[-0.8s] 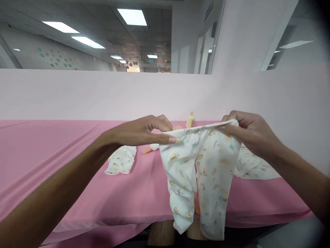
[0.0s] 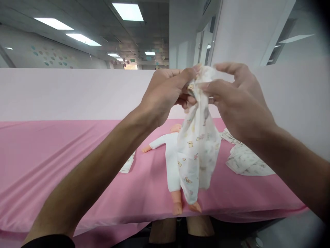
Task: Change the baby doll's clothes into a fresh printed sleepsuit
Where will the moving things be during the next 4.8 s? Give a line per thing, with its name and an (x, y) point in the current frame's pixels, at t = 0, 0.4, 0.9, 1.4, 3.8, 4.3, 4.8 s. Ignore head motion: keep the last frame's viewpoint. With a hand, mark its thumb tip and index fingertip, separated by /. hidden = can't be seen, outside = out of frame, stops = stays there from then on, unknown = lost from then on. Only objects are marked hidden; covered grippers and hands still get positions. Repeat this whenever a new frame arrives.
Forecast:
white printed baby pants: (199, 141) (194, 134) (204, 149) (175, 162) (121, 157) stops
white printed long-sleeved baby top: (247, 162) (247, 162) (247, 162) (247, 162) (247, 162) (254, 129) (223, 150)
left hand: (202, 69)/(192, 93) (211, 91)/(196, 74) (211, 158)/(210, 149) (182, 145)/(179, 133) unknown
right hand: (201, 88)/(212, 68) (206, 92)/(212, 79) (214, 91)/(220, 87) (192, 147)/(188, 148) (258, 170)/(244, 155) (242, 130)/(243, 134) (219, 137)/(232, 147)

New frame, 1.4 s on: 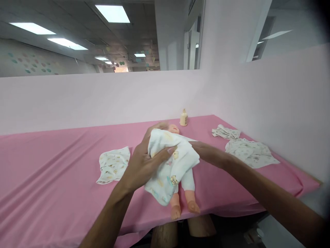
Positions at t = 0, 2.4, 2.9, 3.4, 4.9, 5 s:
white printed baby pants: (170, 164) (115, 164) stops
white printed long-sleeved baby top: (251, 152) (251, 152) (230, 138) (209, 151) (213, 165) (207, 162)
right hand: (185, 147)/(181, 149) (252, 162)/(239, 150) (233, 125)/(235, 129) (211, 135)/(224, 143) (213, 136)/(222, 146) (213, 144)/(223, 146)

